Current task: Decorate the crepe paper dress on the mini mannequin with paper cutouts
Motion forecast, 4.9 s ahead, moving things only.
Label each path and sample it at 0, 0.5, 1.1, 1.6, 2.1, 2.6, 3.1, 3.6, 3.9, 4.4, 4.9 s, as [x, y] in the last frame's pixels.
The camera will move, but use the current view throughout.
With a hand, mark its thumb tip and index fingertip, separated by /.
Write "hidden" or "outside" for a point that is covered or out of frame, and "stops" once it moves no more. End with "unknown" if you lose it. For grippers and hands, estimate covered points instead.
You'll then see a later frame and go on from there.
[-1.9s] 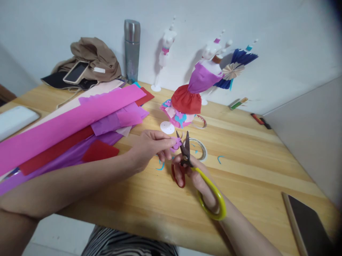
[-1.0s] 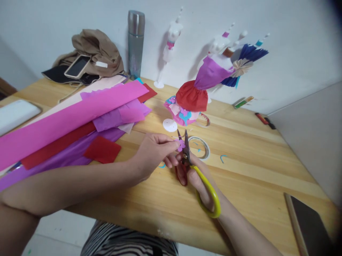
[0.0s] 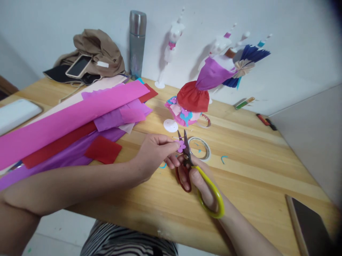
scissors with yellow and red handles: [191, 167] [191, 167] [191, 167] [200, 158] [208, 158] [210, 156] [203, 158] [195, 166] [194, 169] stops
small purple paper flower cutout: [181, 146] [181, 146] [179, 145] [180, 147] [184, 156] [185, 154] [184, 156] [181, 143] [178, 137] stops
left hand: [181, 144]/[182, 152] [182, 144]/[181, 152] [180, 143]/[179, 150] [182, 147]/[179, 155] [185, 155]/[180, 166] [188, 163]/[183, 163] [186, 159]/[178, 160] [179, 146]/[174, 145] [179, 140]/[172, 140] [178, 140]/[172, 138] [176, 140]/[171, 139]
right hand: [190, 169]/[176, 165] [191, 168]/[176, 169] [190, 167]/[177, 171] [181, 164]/[185, 155] [183, 157]/[192, 151] [186, 156]/[195, 150] [181, 161]/[187, 152] [198, 166]/[180, 165] [191, 169]/[176, 169] [187, 169]/[177, 172] [187, 168]/[177, 173]

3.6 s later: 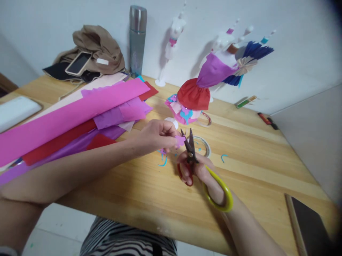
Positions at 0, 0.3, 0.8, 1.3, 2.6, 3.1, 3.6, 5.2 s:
scissors with yellow and red handles: [194, 164] [193, 167] [192, 166] [191, 166] [199, 161] [209, 156] [209, 158] [190, 166]
small purple paper flower cutout: [181, 141] [177, 135] [176, 135] [175, 135] [176, 135] [179, 142] [182, 163] [179, 145]
left hand: [178, 144]/[173, 143] [179, 138]/[171, 138] [177, 138]/[171, 136] [175, 138]/[171, 137] [181, 138]/[172, 137] [179, 145]/[174, 144] [184, 167]/[179, 164] [182, 150]/[176, 152]
right hand: [197, 164]/[179, 163] [190, 167]/[175, 167] [186, 167]/[176, 170] [186, 166]/[176, 171] [189, 163]/[181, 161] [188, 156]/[190, 151] [181, 160]/[188, 149] [191, 167]/[171, 165]

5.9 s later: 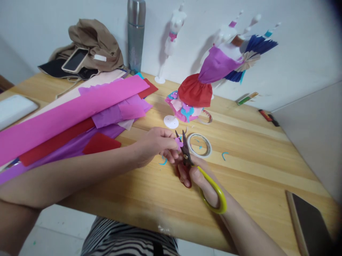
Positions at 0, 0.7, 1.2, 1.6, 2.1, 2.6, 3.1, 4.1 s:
scissors with yellow and red handles: [190, 165] [190, 165] [190, 166] [190, 166] [194, 164] [212, 158] [214, 155] [210, 152]
small purple paper flower cutout: [179, 143] [179, 143] [178, 142] [177, 142] [178, 144] [182, 159] [186, 154] [185, 157]
left hand: [181, 150]/[177, 150] [180, 149]/[176, 150] [179, 149]/[176, 149] [180, 149]/[176, 149] [182, 152]/[179, 151] [182, 164]/[177, 163] [183, 164]/[185, 161] [190, 165]/[181, 162]
right hand: [191, 168]/[172, 164] [188, 168]/[173, 168] [188, 169]/[174, 170] [189, 169]/[176, 172] [191, 165]/[177, 164] [181, 160]/[191, 148] [186, 155]/[194, 145] [187, 155]/[190, 145]

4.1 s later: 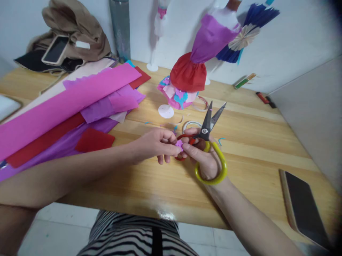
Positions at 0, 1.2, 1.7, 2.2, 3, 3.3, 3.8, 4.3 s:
scissors with yellow and red handles: [204, 139] [203, 140] [188, 147] [187, 149] [186, 152] [186, 151] hidden hidden
small purple paper flower cutout: [180, 146] [177, 142] [172, 131] [175, 137] stops
left hand: [184, 153]/[176, 151] [184, 151]/[174, 147] [181, 135]/[172, 140] [181, 141]/[172, 142] stops
right hand: [180, 143]/[185, 133] [180, 143]/[186, 134] [192, 146]/[175, 148] unknown

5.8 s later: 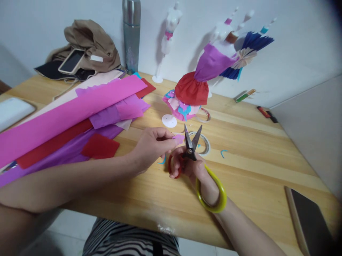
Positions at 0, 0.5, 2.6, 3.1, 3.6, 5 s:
scissors with yellow and red handles: [192, 158] hidden hidden [188, 162] [188, 163] [206, 156]
left hand: [182, 141]/[175, 148] [185, 145]/[178, 154] [184, 145]/[178, 154] [182, 138]/[172, 148] [177, 136]/[172, 145] [166, 118]/[171, 136]

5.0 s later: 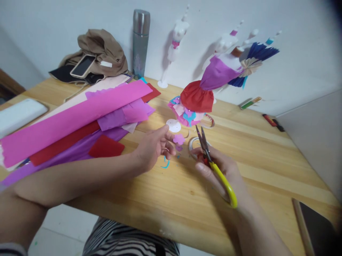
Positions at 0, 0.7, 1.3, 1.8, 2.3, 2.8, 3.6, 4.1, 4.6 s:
scissors with yellow and red handles: [210, 162] [231, 155] [233, 152] [235, 145] stops
small purple paper flower cutout: [179, 139] [181, 139] [195, 136] [193, 127] [188, 118] [188, 114] stops
left hand: [171, 123]/[176, 141] [185, 136]/[179, 144] [195, 137]/[191, 143] [180, 108]/[176, 117] [187, 106]/[185, 110] [189, 109]/[185, 109] [187, 103]/[187, 111] [189, 106]/[186, 107] [190, 105]/[186, 108]
right hand: [191, 162]/[191, 158] [228, 158]/[232, 150] [191, 135]/[197, 141] [192, 126]/[196, 131] [193, 118]/[190, 124] [192, 110]/[191, 116] [190, 109]/[191, 115] [189, 109]/[192, 115] [189, 107]/[192, 115]

